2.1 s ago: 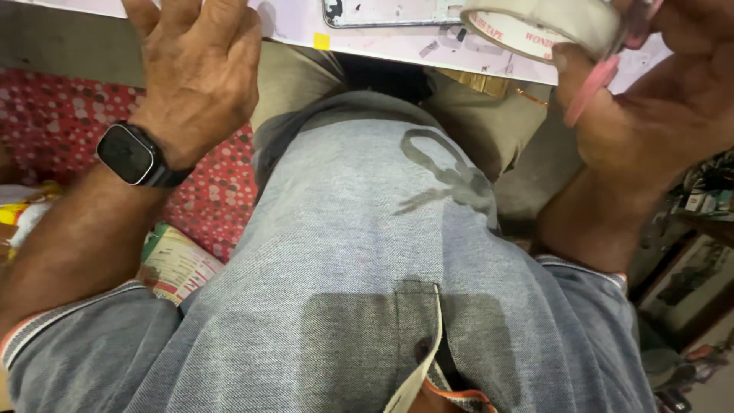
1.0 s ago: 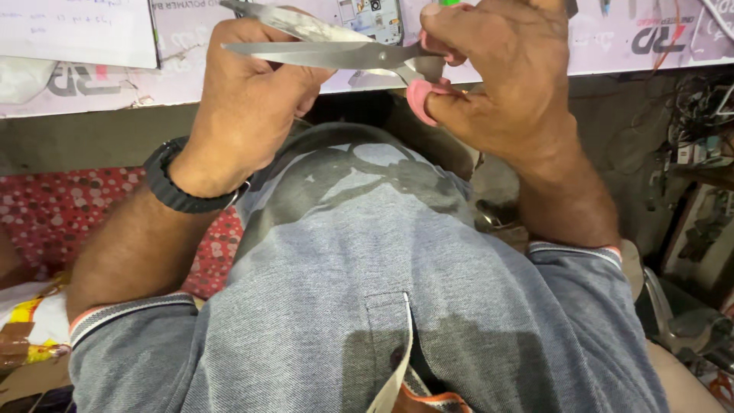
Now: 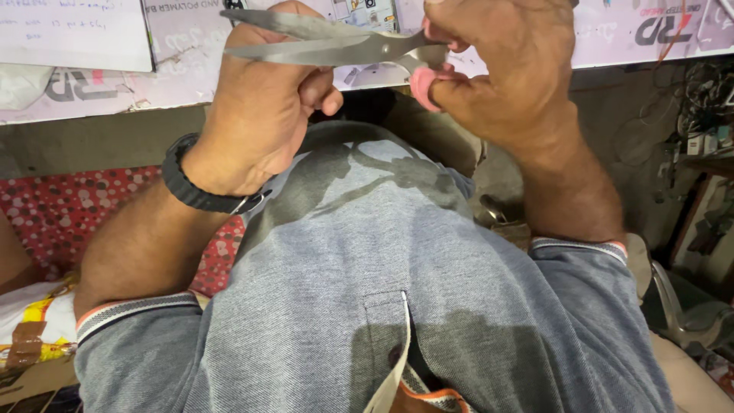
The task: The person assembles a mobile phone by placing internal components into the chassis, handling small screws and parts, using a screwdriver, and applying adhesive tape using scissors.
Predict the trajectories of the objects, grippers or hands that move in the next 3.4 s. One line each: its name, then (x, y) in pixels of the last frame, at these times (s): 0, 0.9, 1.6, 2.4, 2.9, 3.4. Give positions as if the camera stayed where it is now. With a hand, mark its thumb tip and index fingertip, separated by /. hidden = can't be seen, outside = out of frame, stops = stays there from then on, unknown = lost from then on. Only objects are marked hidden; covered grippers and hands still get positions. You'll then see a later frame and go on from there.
pink-handled scissors: (381, 48) (396, 103) (408, 55) (606, 35) (562, 38) (587, 26)
roll of clear tape: hidden outside outside (518, 28) (515, 5) (556, 24)
left hand: (326, 34)/(328, 49) outside outside outside outside (516, 20)/(504, 20)
right hand: (421, 67)/(444, 20) (408, 172)/(400, 132) (408, 105)/(406, 83) (596, 72)/(634, 59) (556, 35)/(577, 34) (558, 38)/(586, 27)

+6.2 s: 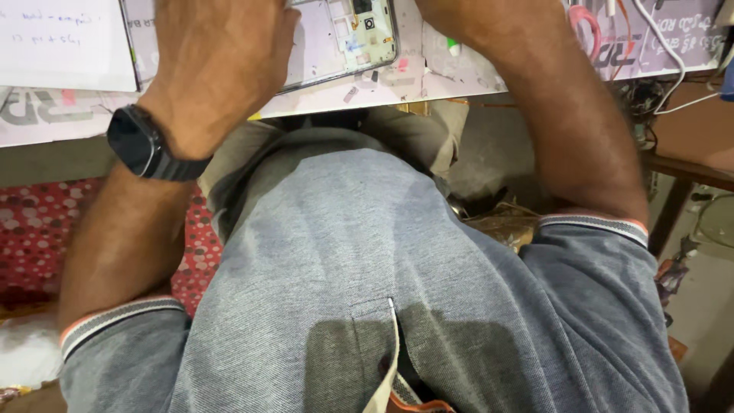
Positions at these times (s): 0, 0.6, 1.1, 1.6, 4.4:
small metal phone part: hidden hidden outside outside (454, 53)

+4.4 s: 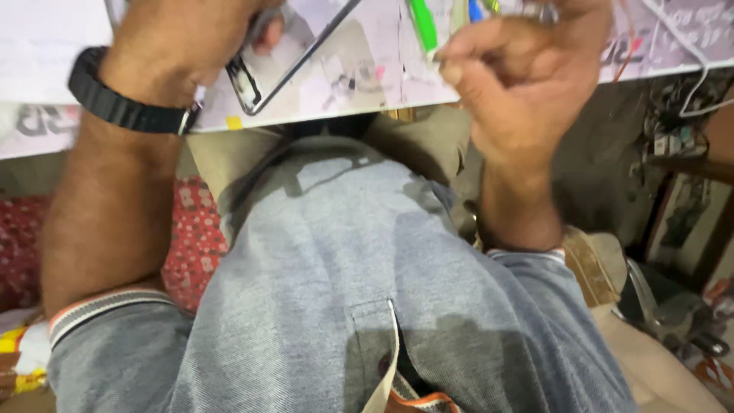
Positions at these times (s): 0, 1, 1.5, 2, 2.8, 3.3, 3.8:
silver phone chassis frame: hidden (316, 41) (335, 98) (340, 114) stops
small metal phone part: (437, 62) (386, 39) (367, 55) (337, 46) stops
right hand: (452, 57)/outside (408, 46)/(490, 14) (386, 44)/(411, 7) (359, 41)/outside (367, 41)/(370, 9) (368, 40)/(373, 20) (370, 47)/(379, 5)

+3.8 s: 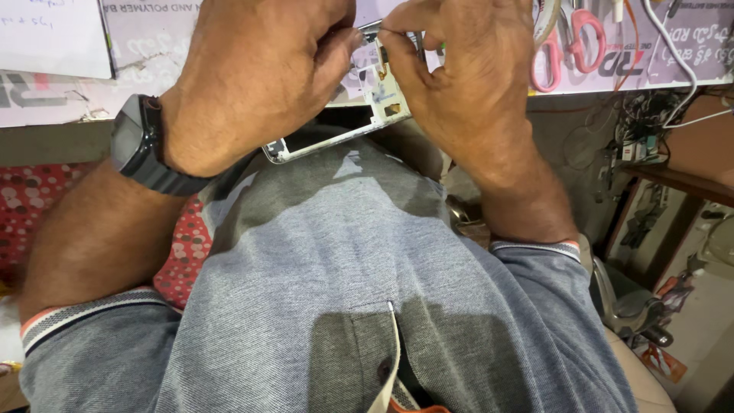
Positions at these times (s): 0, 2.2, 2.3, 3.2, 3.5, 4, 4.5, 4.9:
silver phone chassis frame: (342, 95) (338, 60) (338, 64) (334, 70) (331, 75) stops
small metal phone part: (372, 30) hidden outside outside outside (373, 1) stops
left hand: (350, 38)/(338, 29) outside/(348, 9) outside/(356, 8) outside/(359, 3) outside/(359, 0) outside/(352, 19) (353, 10)/(361, 10) (348, 14)/(360, 10)

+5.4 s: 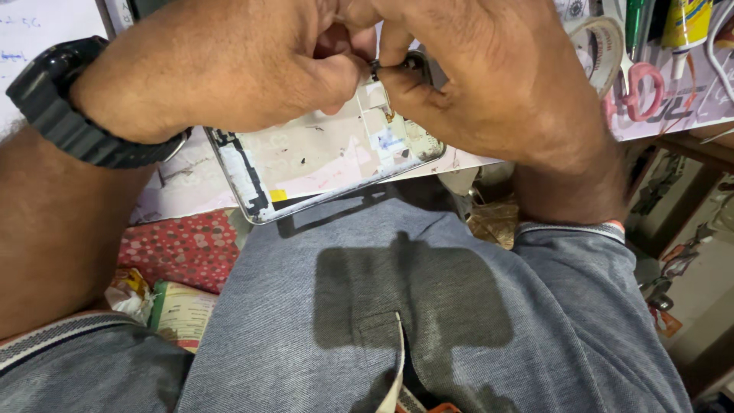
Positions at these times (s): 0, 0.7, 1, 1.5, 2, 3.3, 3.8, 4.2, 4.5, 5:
silver phone chassis frame: (325, 140) (331, 134) (329, 136) (329, 133) (336, 128) (345, 123) (343, 117) (338, 124) (342, 127) (345, 120)
small metal phone part: (374, 70) (382, 58) (377, 59) (381, 62) (379, 52) hidden hidden hidden hidden hidden
left hand: (345, 72)/(366, 74) (349, 63)/(360, 69) (348, 64)/(355, 75) (354, 67)/(356, 73) (356, 57)/(348, 64) (343, 50)/(368, 57) (340, 51)/(360, 67) (350, 60)/(372, 63) (373, 56)/(390, 58) (359, 60)/(358, 80)
right hand: (406, 63)/(402, 47) (422, 62)/(407, 41) (415, 60)/(404, 29) (413, 53)/(406, 34) (410, 47)/(406, 27) (416, 41)/(418, 17) (470, 29)/(496, 51) (437, 60)/(438, 39) (421, 77)/(423, 61) (412, 66)/(426, 64)

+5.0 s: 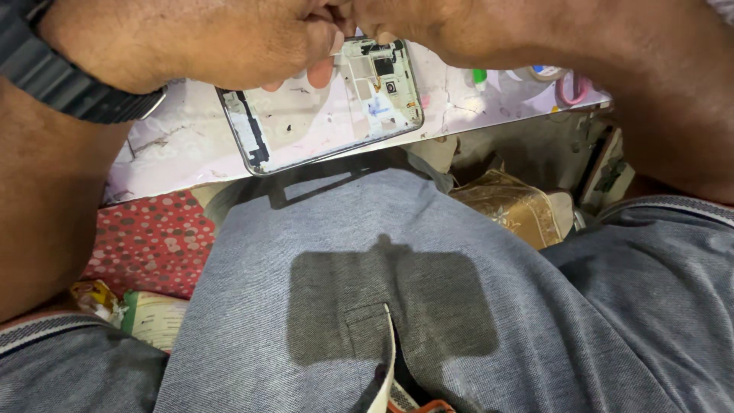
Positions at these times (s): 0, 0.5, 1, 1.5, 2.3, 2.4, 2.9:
left hand: (324, 39)/(326, 61) (333, 35)/(318, 73) stops
right hand: (377, 39)/(393, 38) (373, 14)/(399, 28) (376, 4)/(407, 28) (369, 29)/(386, 31) (371, 29)/(393, 27) (372, 30)/(391, 25) (375, 48)/(383, 33)

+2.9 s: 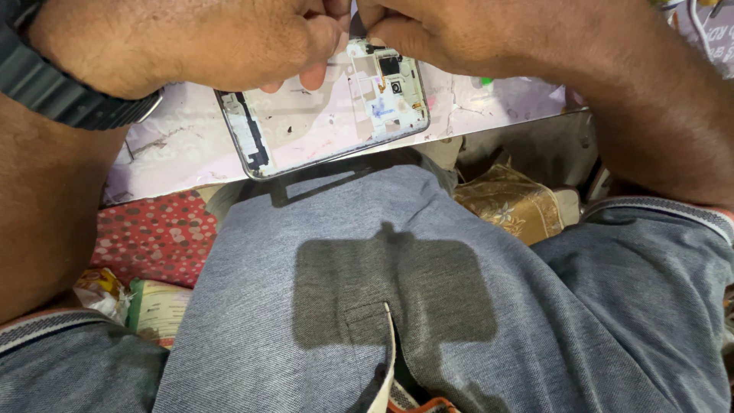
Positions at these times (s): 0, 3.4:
silver phone chassis frame: (321, 103) (314, 89)
left hand: (332, 29)/(321, 66) (310, 29)/(292, 62)
right hand: (379, 44)/(388, 28) (528, 33)/(533, 12)

